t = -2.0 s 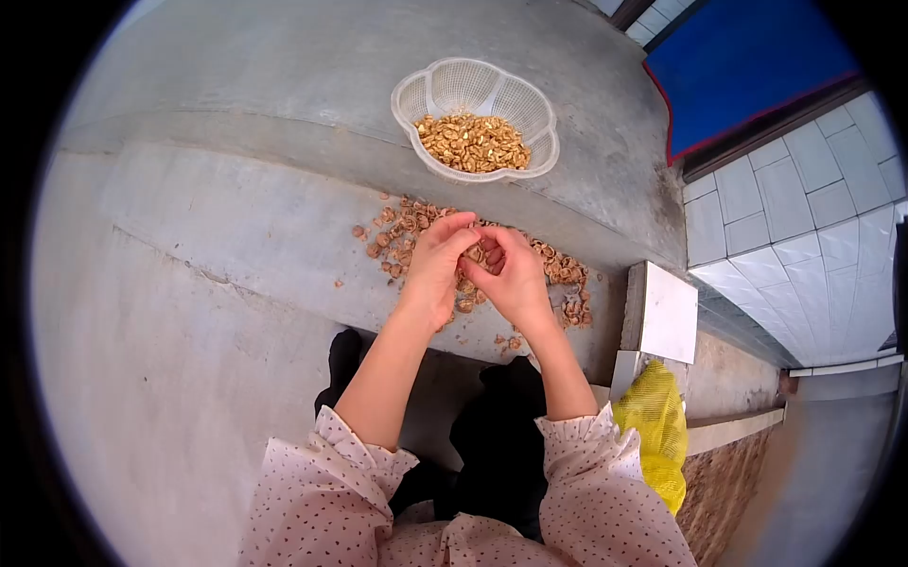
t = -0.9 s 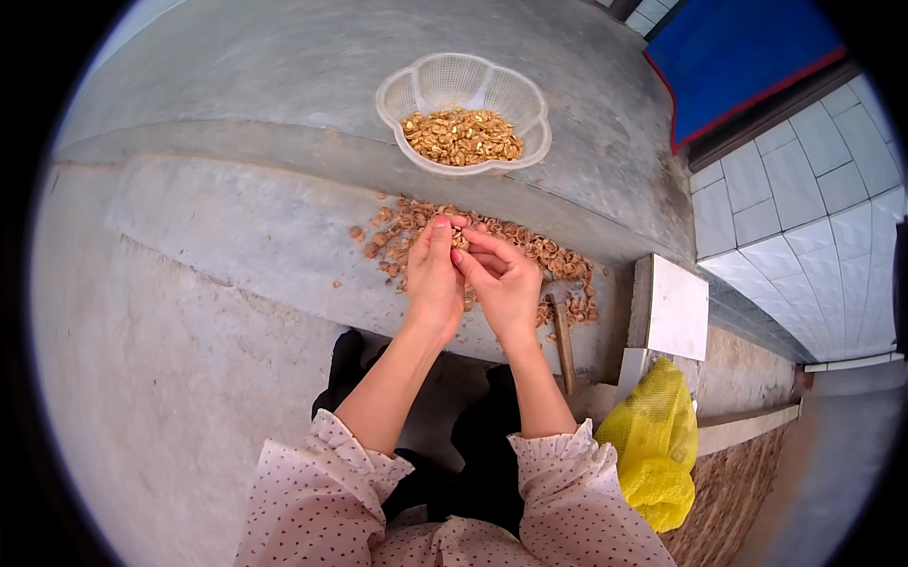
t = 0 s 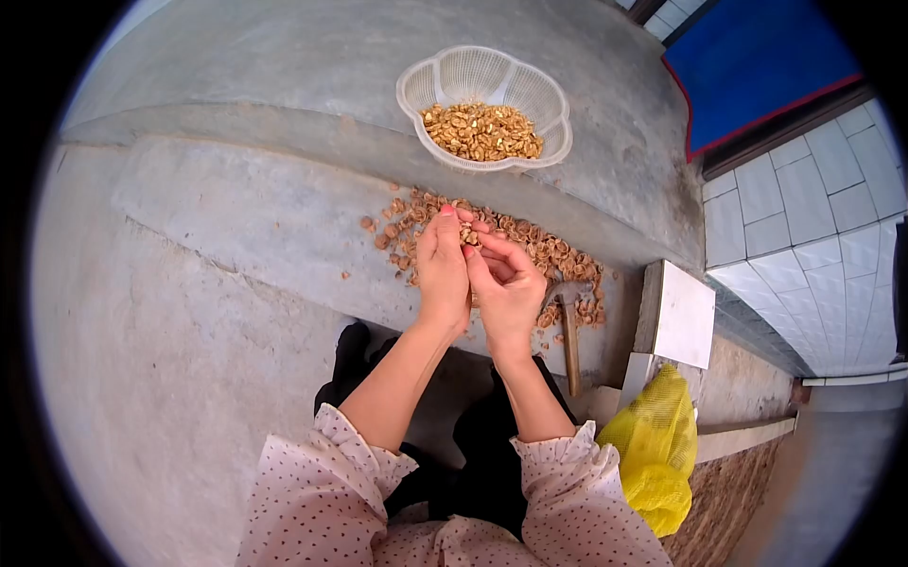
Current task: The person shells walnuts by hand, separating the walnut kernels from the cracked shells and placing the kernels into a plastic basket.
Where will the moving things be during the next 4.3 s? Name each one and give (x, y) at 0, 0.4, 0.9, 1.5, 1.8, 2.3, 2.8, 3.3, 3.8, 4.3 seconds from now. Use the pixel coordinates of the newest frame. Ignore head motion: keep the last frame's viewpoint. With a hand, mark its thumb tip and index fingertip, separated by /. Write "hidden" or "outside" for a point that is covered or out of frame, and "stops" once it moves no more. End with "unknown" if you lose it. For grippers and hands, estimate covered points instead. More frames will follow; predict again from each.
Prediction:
cracked walnut: (468, 235) (445, 227) (441, 220) (460, 231) (474, 230) (502, 226) (488, 231) stops
left hand: (456, 211)/(475, 220) (431, 209)/(452, 214) (421, 201)/(452, 203) (442, 207)/(469, 208) (455, 205)/(484, 202) (494, 228)/(509, 212) (474, 220)/(494, 209) (481, 214)/(489, 203) (479, 207)/(493, 201) (471, 214)/(484, 209)
right hand: (469, 248)/(480, 231) (462, 263)/(474, 236) (488, 240)/(515, 216) (513, 167)/(539, 141) (470, 249)/(482, 219) (508, 226)/(510, 223) (496, 237)/(500, 221) (493, 232)/(498, 216) (499, 231)/(499, 216) (486, 243)/(491, 223)

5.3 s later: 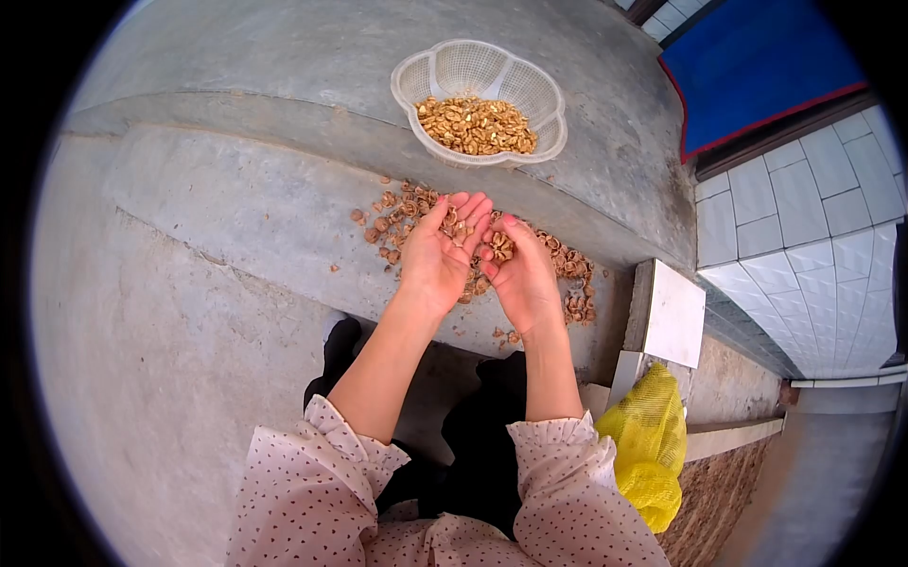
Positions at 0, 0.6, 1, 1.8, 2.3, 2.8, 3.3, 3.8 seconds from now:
cracked walnut: (499, 245) (489, 237) (483, 232) (498, 229) (498, 232) (464, 245) hidden hidden
left hand: (442, 199)/(465, 198) (447, 202)/(460, 201) (457, 207)/(484, 208) (488, 217)/(497, 208) (488, 223)/(498, 213) (462, 205)/(479, 203) (409, 201)/(417, 199) (370, 183)/(379, 172)
right hand: (505, 223)/(500, 218) (517, 158)/(511, 158) (477, 240)/(486, 200) (488, 238)/(503, 217) (497, 241)/(503, 222) (482, 242)/(485, 225) (527, 134)/(542, 134) (457, 283)/(469, 264)

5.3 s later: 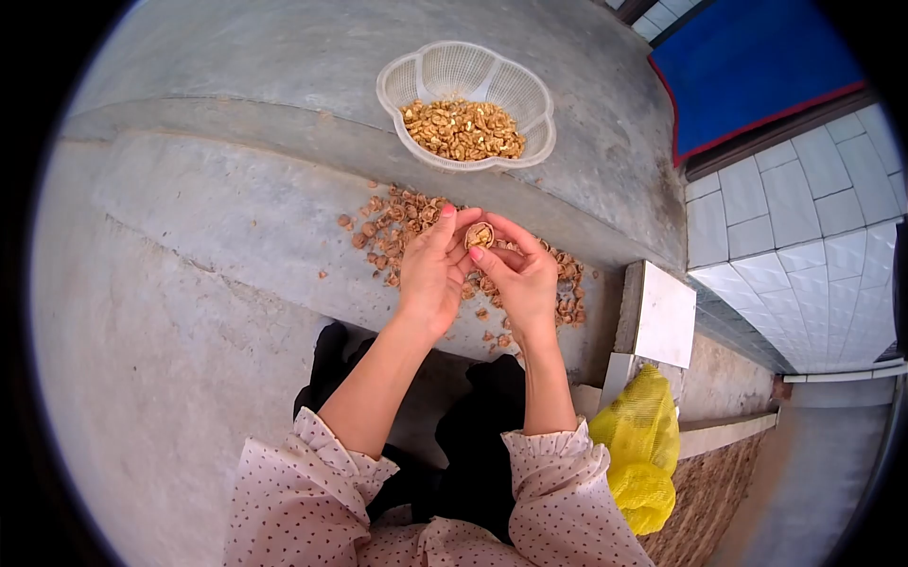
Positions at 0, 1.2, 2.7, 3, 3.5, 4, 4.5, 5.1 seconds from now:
cracked walnut: (480, 235) (451, 245) (472, 232) (455, 235) (452, 237) (490, 256) (470, 257) (493, 222)
left hand: (449, 211)/(473, 210) (436, 231)/(459, 233) (450, 219)/(474, 219) (419, 216)/(443, 213) (431, 215)/(448, 211) (442, 220)/(455, 217) (435, 229)/(451, 221) (469, 210)/(480, 201)
right hand: (473, 252)/(487, 217) (453, 248)/(458, 231) (471, 242)/(481, 224) (454, 242)/(466, 218) (453, 250)/(461, 234) (464, 243)/(470, 235) (449, 249)/(454, 229) (506, 220)/(495, 202)

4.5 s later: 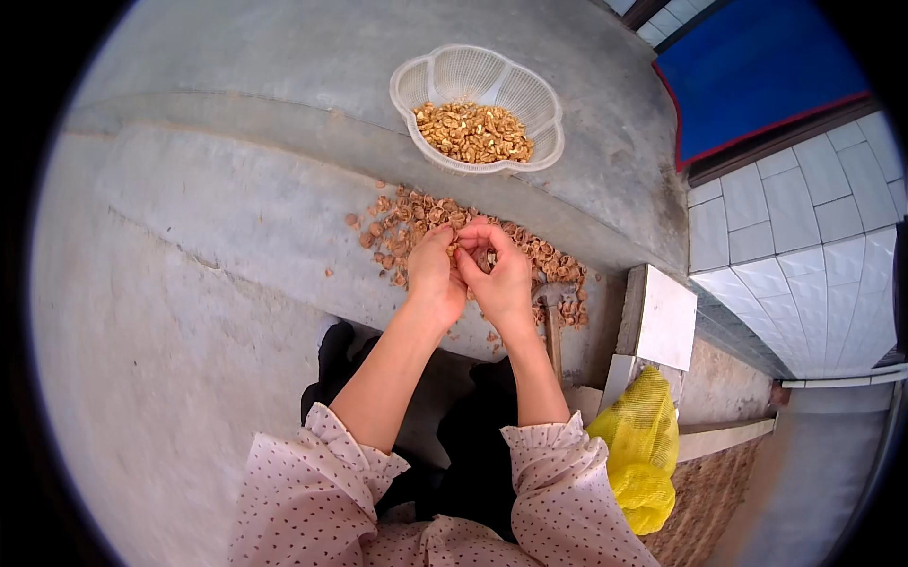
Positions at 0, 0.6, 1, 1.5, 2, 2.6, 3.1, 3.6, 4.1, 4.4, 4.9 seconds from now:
cracked walnut: (481, 257) (504, 223) (512, 221) (513, 235) (492, 234) (467, 233) (449, 226) (466, 227) (457, 226) (457, 226) (489, 224)
walnut kernel piece: hidden hidden hidden hidden hidden (480, 258) (454, 256) (466, 255) (484, 249) hidden hidden
left hand: (447, 229)/(462, 221) (482, 211)/(491, 202) (494, 223)/(507, 209) (509, 229)/(527, 218) (500, 234)/(510, 231) (453, 207)/(477, 213) (442, 204)/(471, 207) (453, 201)/(486, 216) (443, 210)/(468, 219) (437, 199)/(470, 196) (442, 200)/(474, 193)
right hand: (460, 249)/(466, 229) (517, 222)/(506, 204) (511, 229)/(523, 206) (524, 231)/(517, 225) (512, 238)/(501, 235) (475, 258)/(483, 217) (487, 269)/(484, 222) (468, 267)/(478, 245) (476, 255)/(484, 238) (487, 192)/(505, 155) (490, 234)/(500, 211)

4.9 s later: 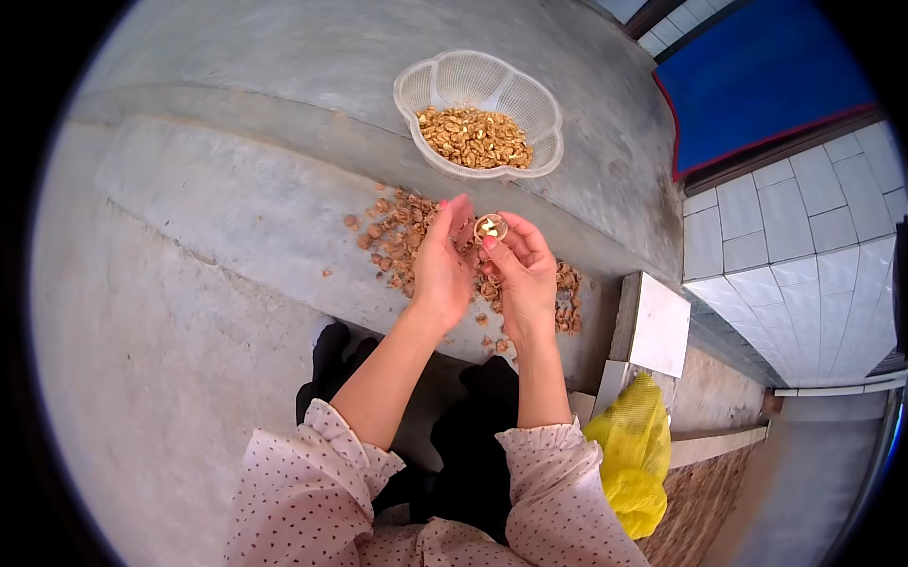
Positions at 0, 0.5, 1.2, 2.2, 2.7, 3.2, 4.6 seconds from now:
cracked walnut: (490, 228) (497, 226) (460, 253) (479, 251) hidden hidden (454, 250)
left hand: (444, 204)/(475, 198) (486, 220)/(513, 221) (446, 234)/(471, 237) (450, 230)/(486, 235) (449, 232)/(473, 224) unknown
right hand: (490, 238)/(500, 216) (505, 226)/(504, 220) (461, 261)/(474, 246) (489, 254)/(492, 247) outside unknown

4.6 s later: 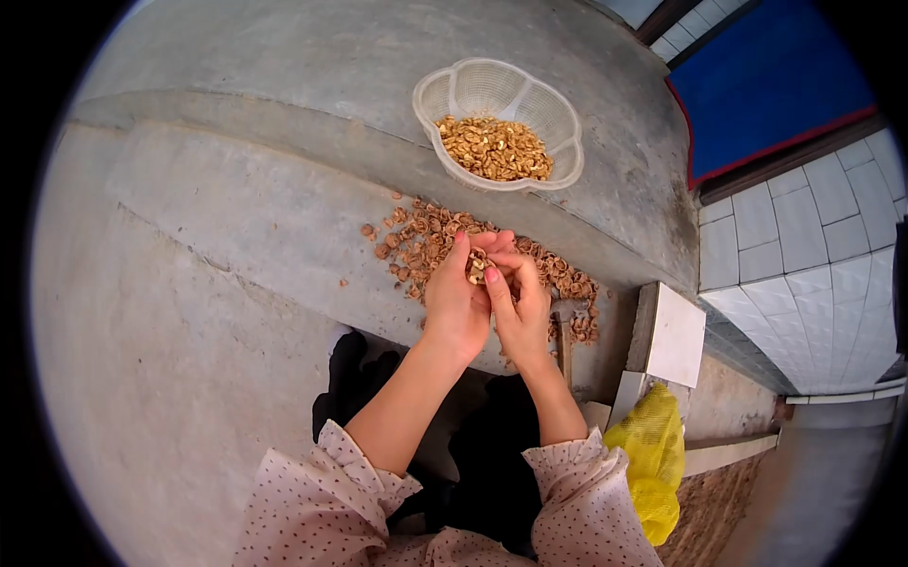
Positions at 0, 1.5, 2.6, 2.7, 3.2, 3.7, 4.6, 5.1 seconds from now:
cracked walnut: (478, 265) (522, 261) (496, 274) (499, 273) (499, 272) (500, 278) (504, 280) (505, 273)
left hand: (458, 237)/(489, 239) (510, 255)/(513, 241) (488, 245)/(497, 241) (493, 241)/(502, 239) (493, 244)/(507, 237) (489, 247)/(514, 243) (496, 250)/(523, 245) (485, 235)/(521, 233)
right hand: (489, 271)/(496, 262) (519, 276)/(529, 248) (508, 287)/(511, 250) (509, 283)/(515, 247) (530, 274)/(539, 238) (516, 281)/(517, 255) (526, 270)/(526, 263) (503, 288)/(513, 270)

